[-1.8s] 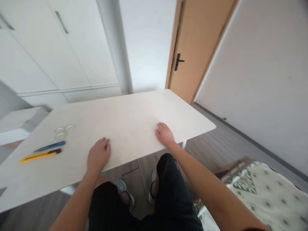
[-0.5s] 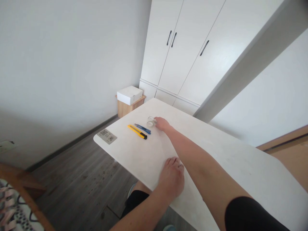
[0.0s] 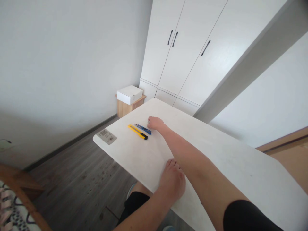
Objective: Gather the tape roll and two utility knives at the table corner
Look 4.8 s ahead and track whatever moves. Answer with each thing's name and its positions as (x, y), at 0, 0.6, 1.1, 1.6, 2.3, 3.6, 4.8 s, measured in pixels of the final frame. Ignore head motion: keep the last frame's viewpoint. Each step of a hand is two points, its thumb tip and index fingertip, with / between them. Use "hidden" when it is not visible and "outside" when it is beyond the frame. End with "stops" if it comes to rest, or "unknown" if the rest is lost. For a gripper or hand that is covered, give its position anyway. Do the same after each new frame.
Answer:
clear tape rolls: (149, 124) (150, 117) (150, 119) (150, 120) (208, 155) (213, 178) (212, 178)
left hand: (183, 174)/(188, 170) (185, 176)/(186, 168) (184, 175)/(186, 169) (184, 174)/(187, 170) (181, 172)/(183, 167) stops
right hand: (149, 126)/(148, 122) (152, 120)/(149, 115) (151, 123)/(147, 118) (151, 123)/(148, 118) (207, 160)/(201, 152) (211, 181)/(203, 170) (212, 181)/(204, 171)

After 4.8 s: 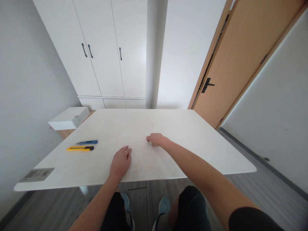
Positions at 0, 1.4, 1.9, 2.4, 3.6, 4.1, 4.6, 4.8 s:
clear tape rolls: (150, 142) (188, 126) stops
yellow utility knife: (80, 149) (80, 149) (80, 149) (80, 149) (80, 149) (80, 149) (87, 148) (134, 137)
right hand: (153, 145)/(148, 142) (190, 129)/(186, 126) (183, 125)/(184, 115) (163, 150)/(162, 145) (161, 146)/(159, 144) (84, 149)/(87, 147) (95, 149)/(96, 147) (140, 140)/(140, 138)

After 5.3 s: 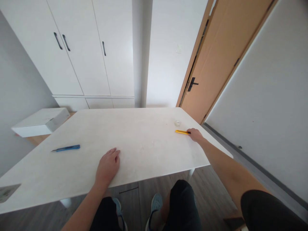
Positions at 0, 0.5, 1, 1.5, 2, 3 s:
blue utility knife: (66, 148) (66, 148) (66, 148) (66, 148) (68, 148) (185, 136)
right hand: (189, 134)/(187, 132) (179, 136)/(176, 132) (156, 150)/(154, 147) (120, 143)/(119, 143) (76, 148)/(77, 146) (189, 137)/(185, 134)

